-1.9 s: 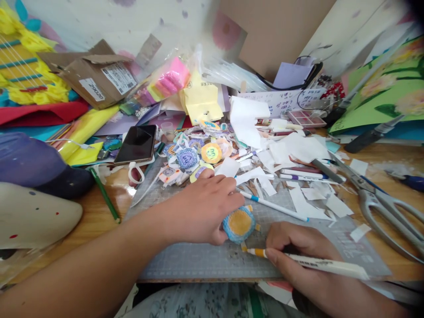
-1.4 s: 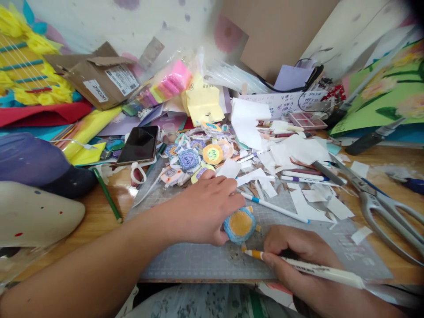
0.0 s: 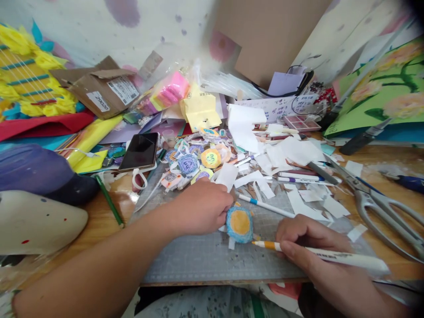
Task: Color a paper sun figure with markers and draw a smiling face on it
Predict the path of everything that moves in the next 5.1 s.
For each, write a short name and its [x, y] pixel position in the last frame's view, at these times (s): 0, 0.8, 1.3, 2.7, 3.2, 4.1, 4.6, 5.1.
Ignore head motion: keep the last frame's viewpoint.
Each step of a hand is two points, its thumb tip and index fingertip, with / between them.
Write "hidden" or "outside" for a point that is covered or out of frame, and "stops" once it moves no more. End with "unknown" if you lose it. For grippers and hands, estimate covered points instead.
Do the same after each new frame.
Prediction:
blue and orange paper sun figure: [240, 223] [247, 219] [247, 218] [248, 219] [247, 219] [247, 219] [258, 226] [258, 226]
white marker with orange band: [319, 254] [303, 266] [306, 262] [305, 259] [299, 260] [304, 257] [355, 223] [323, 212]
left hand: [225, 213]/[222, 218] [233, 218]/[229, 220] [233, 216]/[228, 219] [231, 214]/[229, 217] [231, 216]/[229, 217] [231, 216]/[229, 216] [230, 209]/[224, 216] [246, 210]/[257, 202]
right hand: [279, 239]/[286, 252] [265, 248]/[275, 266] [266, 245]/[276, 262] [266, 243]/[277, 261] [264, 242]/[273, 259] [266, 243]/[279, 262] [313, 208]/[317, 218] [313, 202]/[308, 207]

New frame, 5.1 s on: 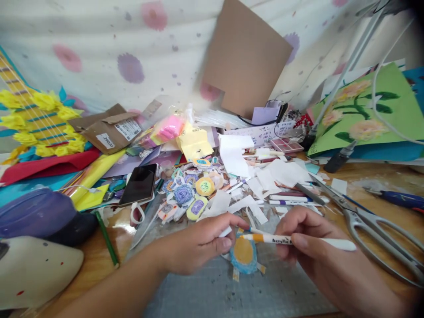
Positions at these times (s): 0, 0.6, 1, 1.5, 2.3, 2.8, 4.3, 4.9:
white marker with orange band: [298, 241] [287, 247] [283, 253] [294, 269] [286, 205] [287, 205] [279, 219] [279, 219]
white marker cap: [225, 232] [230, 245] [232, 244] [237, 255] hidden hidden hidden hidden
white marker with blue band: [255, 236] [255, 236] [255, 236] [255, 236] [255, 236] [268, 235] [226, 206] [221, 211]
white marker with purple band: [289, 198] [289, 198] [289, 198] [289, 198] hidden hidden hidden [301, 174]
left hand: [236, 242]/[248, 231] [240, 259]/[244, 254] [245, 253]/[230, 268] [252, 267]/[235, 270] [230, 247]/[231, 239] [238, 241]/[246, 242] [223, 216]/[229, 221] [222, 214]/[227, 208]
right hand: [288, 232]/[287, 236] [278, 240]/[281, 246] [273, 252]/[275, 258] [275, 262]/[282, 277] [290, 209]/[297, 212] [291, 208]/[293, 210] [304, 199]/[299, 202] [314, 184]/[304, 181]

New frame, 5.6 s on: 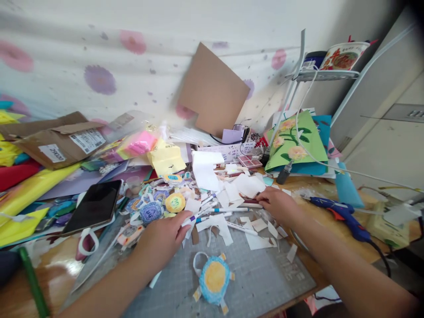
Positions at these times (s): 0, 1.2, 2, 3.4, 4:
white marker with blue band: [187, 222] [213, 219] stops
dark red marker: hidden [270, 195] [248, 261] [247, 269] [243, 269]
left hand: [186, 224]/[190, 215] [193, 232]/[197, 217] [216, 282]/[202, 283] outside/[210, 270] [212, 314]/[207, 271]
right hand: [256, 198]/[258, 198] [271, 196]/[272, 193] [218, 263]/[221, 266] [220, 269]/[230, 275] [218, 267]/[227, 275]

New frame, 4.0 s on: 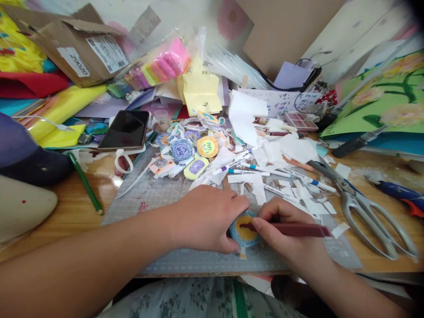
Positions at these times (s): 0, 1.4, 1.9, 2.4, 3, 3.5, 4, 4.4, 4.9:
dark red marker: [288, 230] [287, 228] [298, 224] [293, 224] [296, 223] [295, 223] [292, 229] [294, 228] [286, 232]
right hand: [253, 218]/[262, 228] [256, 215]/[265, 228] [263, 211]/[276, 226] [261, 214]/[272, 227] [263, 210]/[276, 225] [263, 212]/[275, 225] [258, 218]/[266, 227] [260, 217]/[271, 230] [254, 223]/[264, 231]

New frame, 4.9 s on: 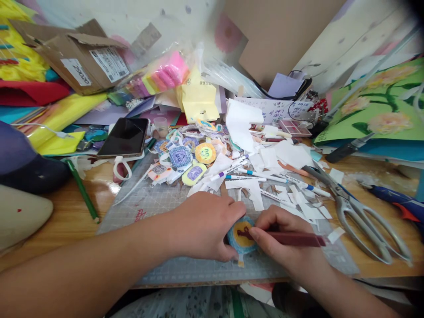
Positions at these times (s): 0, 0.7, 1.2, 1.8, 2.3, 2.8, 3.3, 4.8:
dark red marker: [283, 238] [289, 237] [291, 233] [296, 230] [292, 234] [290, 237] [325, 222] [278, 207]
left hand: [237, 258]/[236, 223] [236, 256]/[237, 223] [238, 258]/[236, 225] [237, 257]/[238, 223] [238, 258]/[237, 223] [236, 257]/[237, 224] [228, 204]/[240, 204] [239, 206]/[236, 184]
right hand: [251, 229]/[261, 237] [256, 227]/[268, 241] [260, 224]/[274, 238] [264, 220]/[277, 234] [260, 225]/[273, 238] [256, 228]/[266, 239] [297, 210]/[302, 218] [266, 198]/[264, 202]

